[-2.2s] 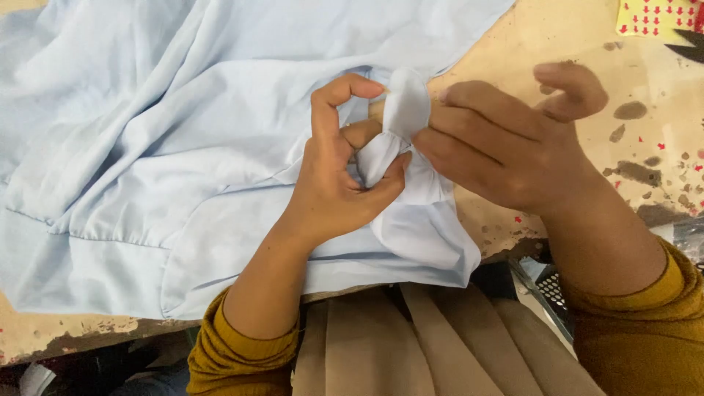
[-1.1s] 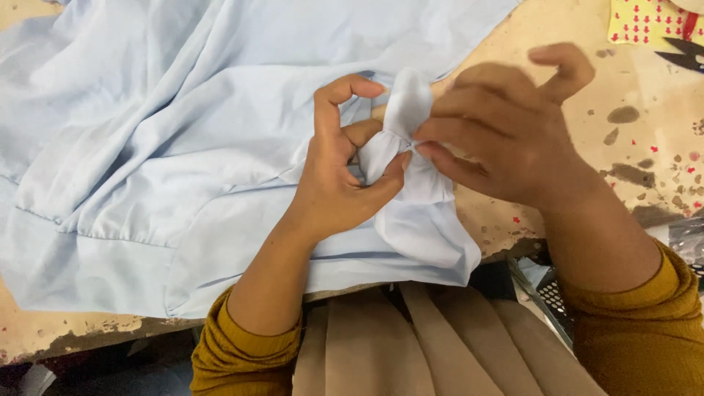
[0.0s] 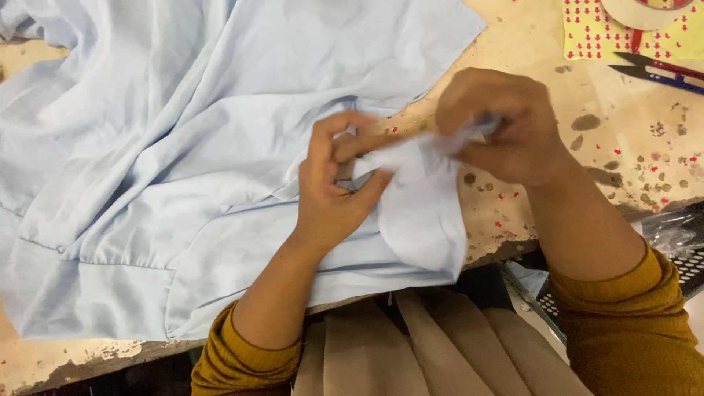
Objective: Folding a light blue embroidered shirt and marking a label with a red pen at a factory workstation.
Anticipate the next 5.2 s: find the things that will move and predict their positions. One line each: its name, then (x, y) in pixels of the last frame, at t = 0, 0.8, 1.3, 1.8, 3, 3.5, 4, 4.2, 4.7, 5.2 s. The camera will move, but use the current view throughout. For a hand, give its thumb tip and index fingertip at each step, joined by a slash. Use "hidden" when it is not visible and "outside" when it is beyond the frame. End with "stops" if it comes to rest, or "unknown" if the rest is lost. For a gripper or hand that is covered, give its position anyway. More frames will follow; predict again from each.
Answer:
light blue embroidered shirt: (220, 154) (238, 146) (239, 142) (238, 147) (230, 147) stops
left hand: (388, 165)/(366, 133) (387, 143)/(353, 111) (389, 138)/(356, 110) (390, 140)/(356, 110) (391, 143)/(359, 112) (392, 144)/(362, 112) (394, 144)/(363, 112) stops
right hand: (434, 150)/(435, 139) outside (579, 11)/outside (541, 30)/(543, 13) (543, 37)/(540, 36) (536, 25)/(535, 8) (533, 24)/(533, 10) (537, 20)/(531, 8) stops

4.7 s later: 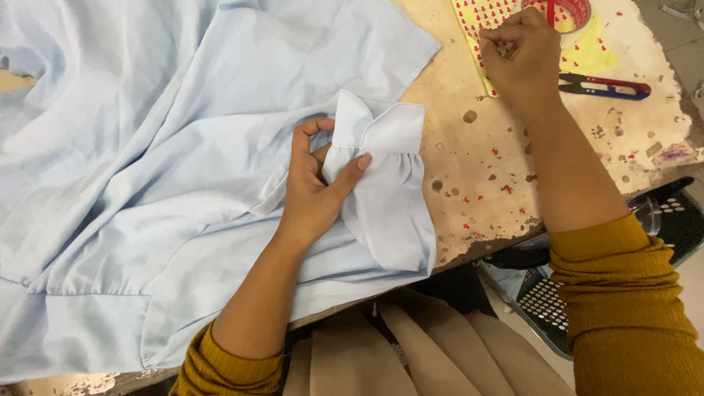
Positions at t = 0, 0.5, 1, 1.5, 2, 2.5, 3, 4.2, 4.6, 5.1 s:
light blue embroidered shirt: (204, 171) (208, 171) (199, 169) (201, 171) (209, 167) (209, 169) (206, 170) (204, 171) (198, 176) (172, 181)
small red arrow sticker: hidden hidden (492, 29) (403, 133) (384, 153) (386, 152) (387, 151) hidden (382, 149) (398, 155)
left hand: (367, 158)/(337, 129) (368, 159)/(338, 130) (367, 158)/(337, 129) (371, 155)/(342, 125) (379, 160)/(349, 130) (380, 165)/(355, 130) (380, 164)/(352, 128) (371, 162)/(341, 125) (371, 164)/(340, 126) (340, 196)/(309, 122)
right hand: (486, 37)/(480, 33) (484, 38)/(481, 29) (487, 26)/(489, 36) (405, 137)/(401, 123) (396, 144)/(386, 148) (399, 153)/(382, 142) (391, 147)/(390, 136) (404, 145)/(378, 147) (400, 142)/(374, 143) (440, 138)/(432, 81)

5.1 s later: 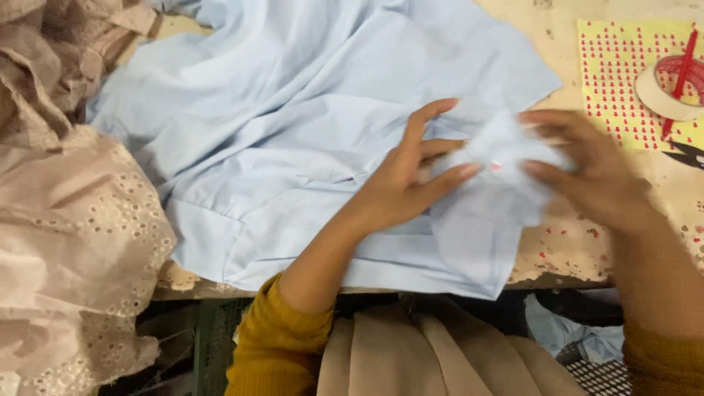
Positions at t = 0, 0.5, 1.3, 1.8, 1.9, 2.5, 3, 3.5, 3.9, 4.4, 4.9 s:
light blue embroidered shirt: (313, 132) (337, 140) (368, 151) (394, 157) (402, 168) (425, 168) (424, 171) (401, 162) (418, 163) (412, 170) (463, 172)
small red arrow sticker: (495, 166) hidden hidden outside outside outside outside outside outside hidden hidden
left hand: (462, 172)/(451, 109) (205, 164)/(198, 133) (220, 144)/(224, 141) (325, 205)/(329, 211) (333, 265)/(350, 227) (219, 223)/(232, 214) (347, 224)/(342, 183) (321, 207)/(314, 167) (313, 207)/(307, 168) (294, 199)/(290, 161) (556, 291)/(575, 209)
right hand: (543, 159)/(550, 109) (626, 215)/(629, 182) (554, 220)/(558, 184) (565, 221)/(569, 191) (582, 218)/(586, 194) (689, 153)/outside (594, 285)/(564, 262) outside (609, 321)/(636, 266) (672, 293)/(657, 287) (612, 242)/(618, 211)

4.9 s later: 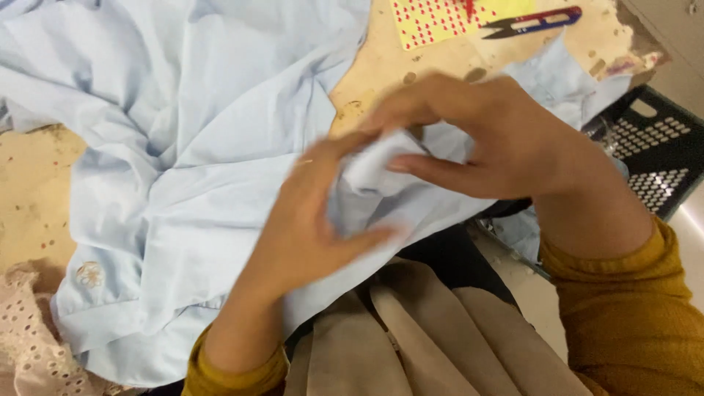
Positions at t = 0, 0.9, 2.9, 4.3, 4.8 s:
light blue embroidered shirt: (231, 165) (210, 152) (276, 194) (216, 138) (278, 137)
left hand: (388, 222)/(362, 142) (326, 117)/(309, 151) (177, 287)/(151, 260) (142, 314)/(109, 298) (270, 290)/(261, 275)
right hand: (403, 156)/(388, 127) (366, 117)/(398, 118) (453, 174)/(434, 132) (420, 101)/(380, 83) (358, 180)/(321, 161)

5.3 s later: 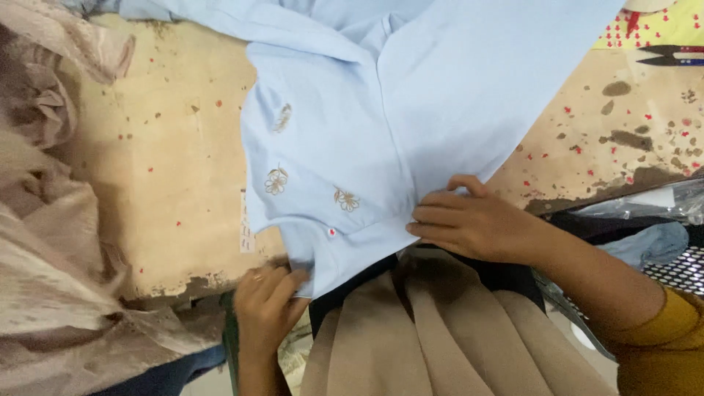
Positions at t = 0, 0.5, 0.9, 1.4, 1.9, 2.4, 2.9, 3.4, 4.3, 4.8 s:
light blue embroidered shirt: (401, 110) (394, 113) outside outside outside outside (427, 2) (404, 9) (400, 21) (389, 42)
left hand: (315, 280)/(303, 277) (286, 269)/(283, 257) (223, 50)/(210, 34) (377, 112)/(369, 64) (381, 99)/(376, 93) (369, 103)/(364, 92) (255, 147)/(230, 98) (200, 79)/(207, 62) (234, 137)/(211, 123) (230, 171)/(249, 161)
right hand: (429, 227)/(416, 223) (419, 213)/(399, 205) (380, 63)/(370, 62) (372, 68)/(366, 60) (386, 72)/(380, 69) (386, 96)/(388, 84) (405, 75)/(406, 64) (397, 100)/(396, 84) (386, 98)/(383, 95) (390, 97)/(383, 86)

